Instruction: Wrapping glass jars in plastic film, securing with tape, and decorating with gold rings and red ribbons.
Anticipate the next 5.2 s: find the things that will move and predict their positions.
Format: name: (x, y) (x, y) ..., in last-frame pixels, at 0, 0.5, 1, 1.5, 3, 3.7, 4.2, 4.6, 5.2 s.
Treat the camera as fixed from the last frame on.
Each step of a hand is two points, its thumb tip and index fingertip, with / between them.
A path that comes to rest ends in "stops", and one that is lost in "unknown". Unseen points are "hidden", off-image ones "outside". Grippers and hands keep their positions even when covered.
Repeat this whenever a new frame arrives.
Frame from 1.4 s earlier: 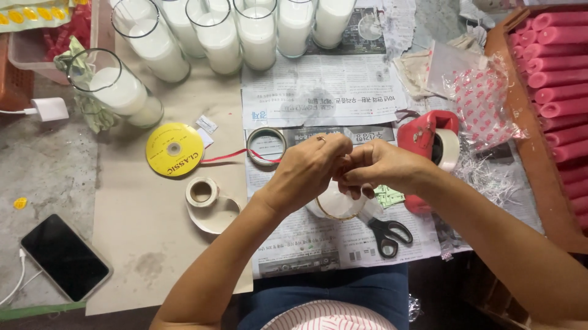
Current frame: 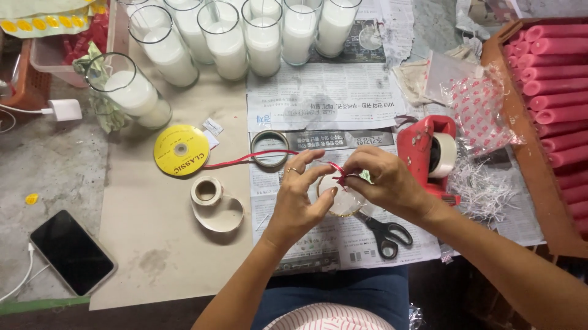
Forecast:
black-handled scissors: (382, 232) (382, 232) (382, 232) (382, 232) (387, 276) (337, 221) (334, 217) (403, 249) (387, 213)
thin red ribbon: (266, 152) (267, 151) (268, 152) (268, 155) (259, 174) (254, 180) stops
left hand: (336, 191)/(335, 173) (336, 180)/(334, 181) (338, 182)/(336, 190) (336, 193)/(332, 206) (325, 187)/(328, 186) (317, 188)/(317, 188) (317, 188)/(316, 189) (322, 177)/(324, 156) (344, 183)/(341, 174)
right hand: (341, 179)/(340, 174) (341, 176)/(338, 173) (334, 161)/(329, 159) (334, 157)/(329, 156) (399, 309)/(369, 263) (348, 240)/(328, 227) (343, 237)/(326, 225) (414, 291)/(384, 241) (397, 249)/(391, 205)

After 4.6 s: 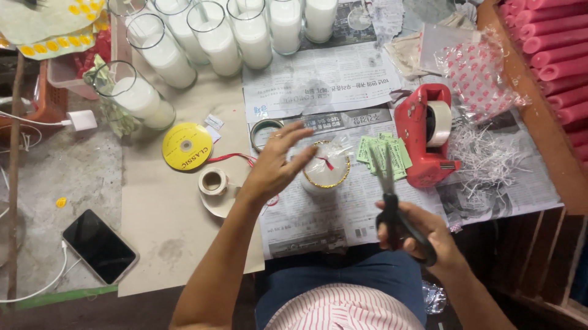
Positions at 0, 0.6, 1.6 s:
black-handled scissors: (393, 209) (379, 180) (404, 191)
left hand: (310, 150)/(313, 132) (332, 154)/(329, 146) (297, 200)/(295, 204)
right hand: (404, 246)/(378, 206) (391, 213)/(383, 172) (412, 214)/(403, 193)

